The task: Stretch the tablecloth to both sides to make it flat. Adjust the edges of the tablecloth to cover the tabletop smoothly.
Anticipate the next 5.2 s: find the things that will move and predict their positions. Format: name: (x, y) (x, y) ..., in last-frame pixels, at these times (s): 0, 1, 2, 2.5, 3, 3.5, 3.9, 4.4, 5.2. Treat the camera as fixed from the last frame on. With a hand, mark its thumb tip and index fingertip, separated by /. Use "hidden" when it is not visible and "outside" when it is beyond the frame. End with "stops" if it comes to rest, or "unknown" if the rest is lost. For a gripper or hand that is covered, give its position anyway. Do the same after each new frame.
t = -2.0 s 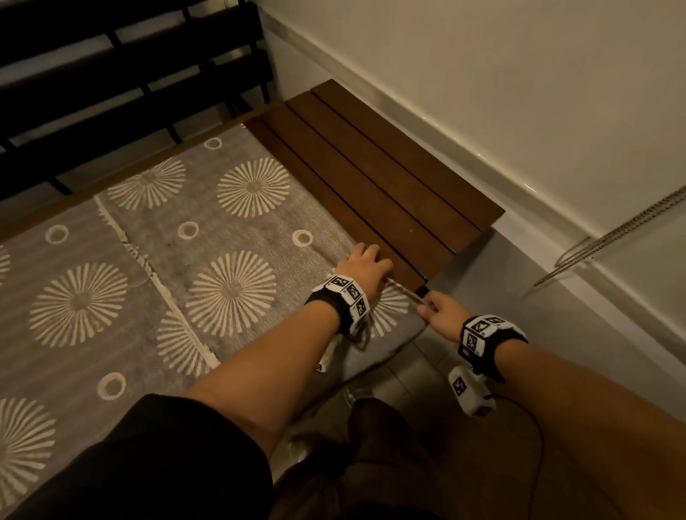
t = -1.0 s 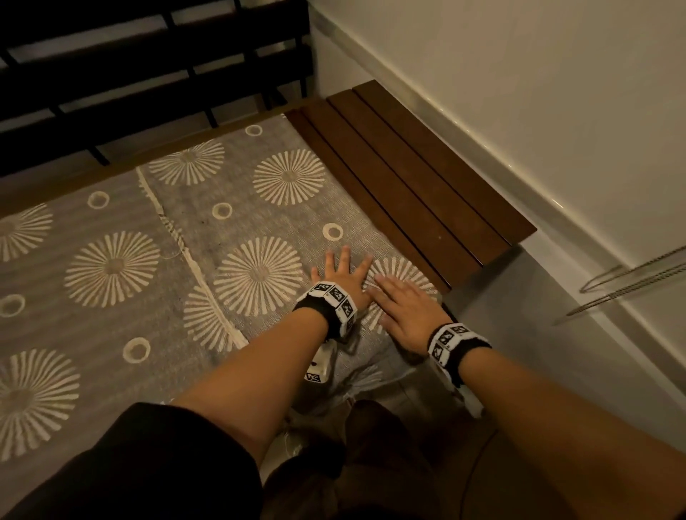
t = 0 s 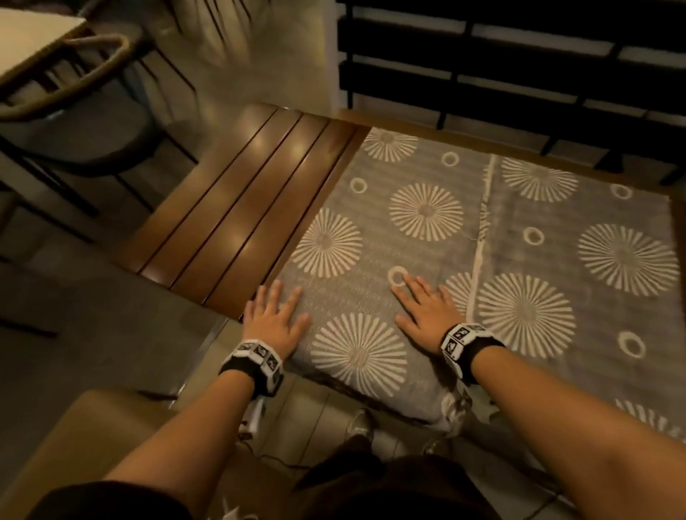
grey sunburst-patterned tablecloth: (477, 268) (477, 271) (520, 275) (598, 343) outside outside outside outside outside
left hand: (311, 312)/(299, 286) (476, 313)/(477, 304) (528, 185)/(560, 175) outside outside outside outside outside outside
right hand: (395, 314)/(393, 284) (474, 298)/(494, 283) (514, 355)/(543, 373) outside outside outside outside outside outside

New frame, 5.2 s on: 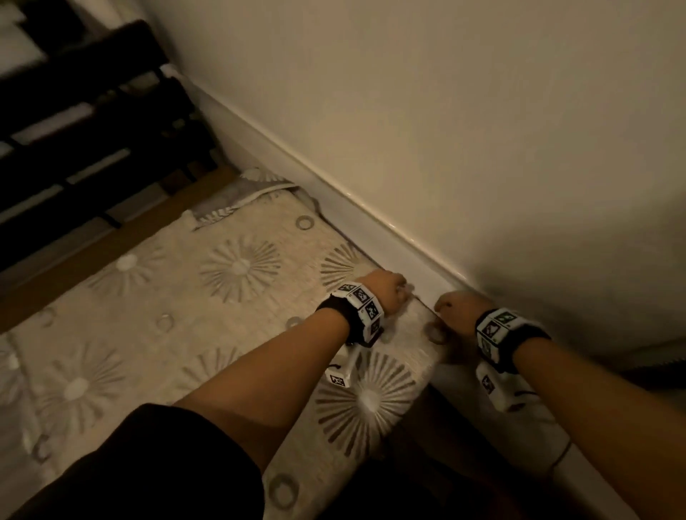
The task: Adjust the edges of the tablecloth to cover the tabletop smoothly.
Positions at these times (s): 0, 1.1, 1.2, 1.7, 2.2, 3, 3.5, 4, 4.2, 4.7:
grey sunburst-patterned tablecloth: (204, 338) (234, 286) (236, 285) (240, 290) (163, 378) outside outside outside outside outside
left hand: (410, 289)/(403, 289) (218, 199)/(219, 198) (210, 187)/(207, 189) (233, 188)/(226, 185) (121, 329)/(115, 320) outside outside outside outside outside
right hand: (441, 309)/(435, 316) (278, 190)/(278, 186) (280, 180)/(277, 177) (273, 186)/(272, 187) (268, 213)/(269, 198) (38, 444)/(17, 434) outside outside outside outside

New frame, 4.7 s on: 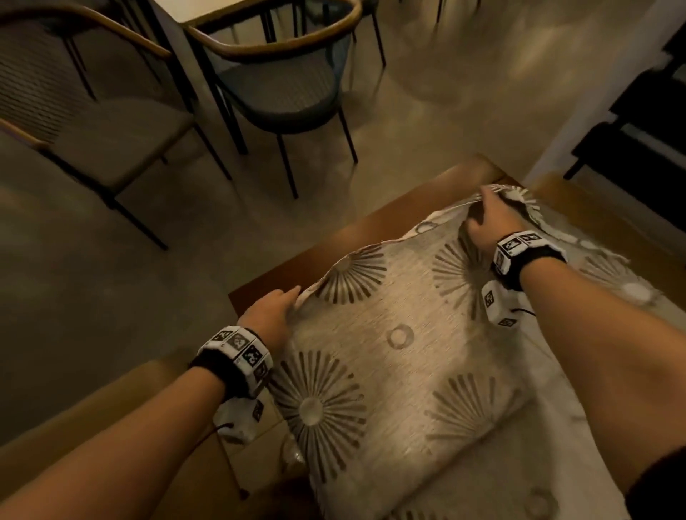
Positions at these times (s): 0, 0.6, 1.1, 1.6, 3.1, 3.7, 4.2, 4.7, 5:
grey sunburst-patterned tablecloth: (450, 370) (415, 324) (396, 326) (381, 332) (467, 312) (474, 278) (474, 286) (481, 297) (479, 299)
left hand: (287, 324)/(301, 281) (267, 279)/(272, 271) (241, 297)/(240, 293) (229, 280)/(227, 274) (460, 184)/(471, 167) (455, 156)/(458, 145) (464, 166)/(479, 158) (463, 157)/(470, 149) (475, 144)/(461, 145)
right hand: (471, 219)/(484, 187) (397, 197)/(409, 185) (345, 226)/(345, 223) (263, 259)/(273, 263) (516, 212)/(514, 213) (551, 157)/(551, 158) (501, 185)/(488, 156) (498, 186)/(486, 154) (499, 189)/(491, 158)

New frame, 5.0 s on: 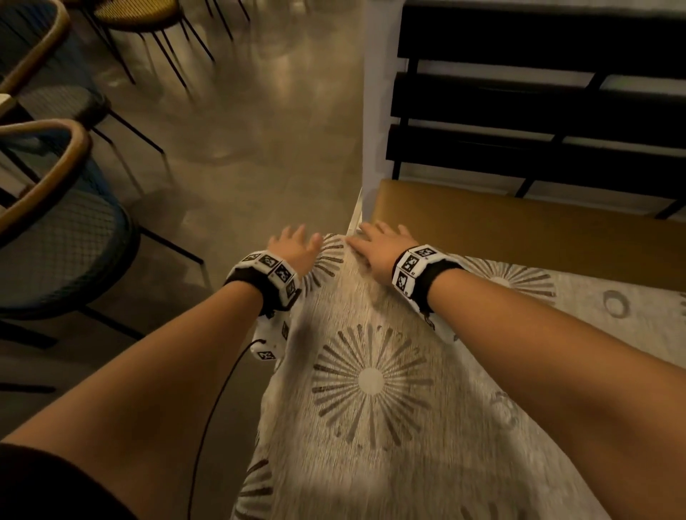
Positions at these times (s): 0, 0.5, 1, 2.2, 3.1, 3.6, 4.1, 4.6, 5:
grey sunburst-patterned tablecloth: (450, 397) (592, 476) outside outside outside outside outside outside outside
left hand: (320, 233)/(303, 233) (403, 340)/(389, 301) outside outside outside unknown
right hand: (379, 266)/(346, 236) (451, 371)/(440, 328) outside outside outside outside outside outside outside

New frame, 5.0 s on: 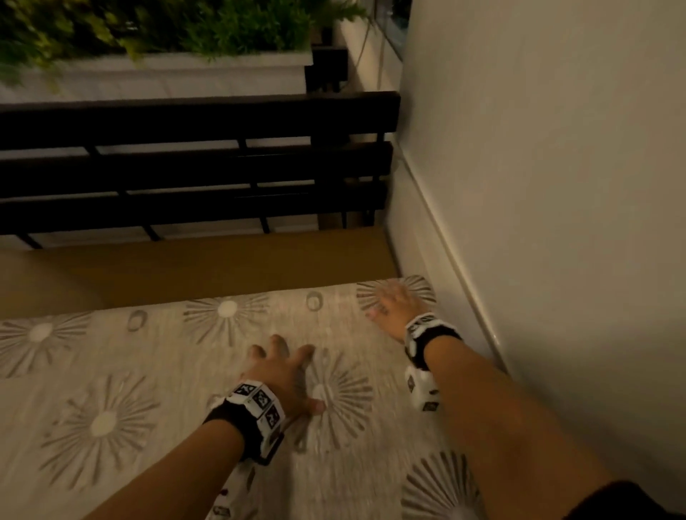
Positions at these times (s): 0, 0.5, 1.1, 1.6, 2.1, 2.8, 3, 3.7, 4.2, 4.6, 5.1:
grey sunburst-patterned tablecloth: (209, 397) (189, 416) (99, 470) (279, 396) (312, 371) (352, 370) (357, 373) (308, 379) (150, 433) outside outside
left hand: (326, 407)/(312, 346) (322, 407)/(312, 347) (85, 445)/(80, 414) (312, 321)/(309, 301) (347, 345)/(347, 301) (403, 257)/(401, 255) (407, 236)/(400, 237) (347, 307)/(337, 279) (279, 380)/(268, 345) outside outside
right hand: (370, 310)/(376, 286) (382, 293)/(393, 274) (169, 350)/(175, 333) (409, 284)/(419, 280) (422, 270)/(426, 282) (417, 246)/(411, 242) (418, 245)/(418, 241) (411, 296)/(427, 304) (345, 358)/(344, 336) outside outside

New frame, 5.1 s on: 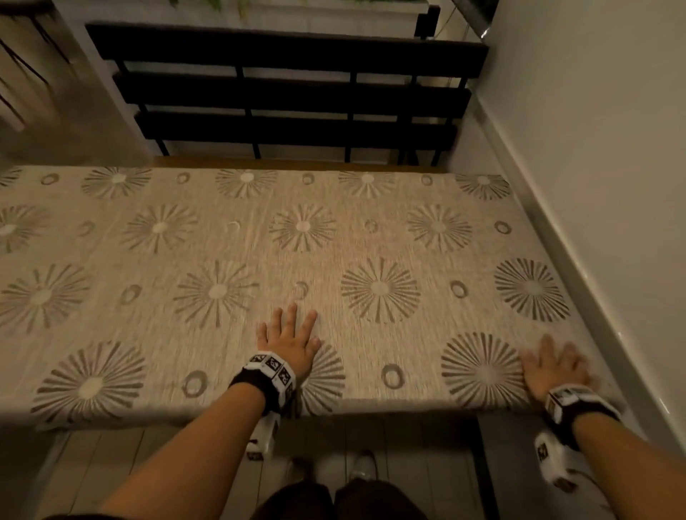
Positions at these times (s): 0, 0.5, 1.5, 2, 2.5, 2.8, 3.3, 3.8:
grey sunburst-patterned tablecloth: (273, 284) (281, 280) (124, 267) (73, 262) (69, 254) (100, 254) (167, 266) (227, 240)
left hand: (316, 336)/(311, 310) (330, 342)/(317, 314) (37, 339)/(41, 313) outside outside outside (68, 268)/(68, 241) (209, 206)/(208, 186)
right hand: (522, 347)/(545, 335) (384, 336)/(383, 308) (59, 333)/(56, 315) (41, 335)/(54, 321) (30, 331)/(49, 319) (37, 318)/(55, 312) (181, 201)/(187, 192) (249, 185)/(258, 173)

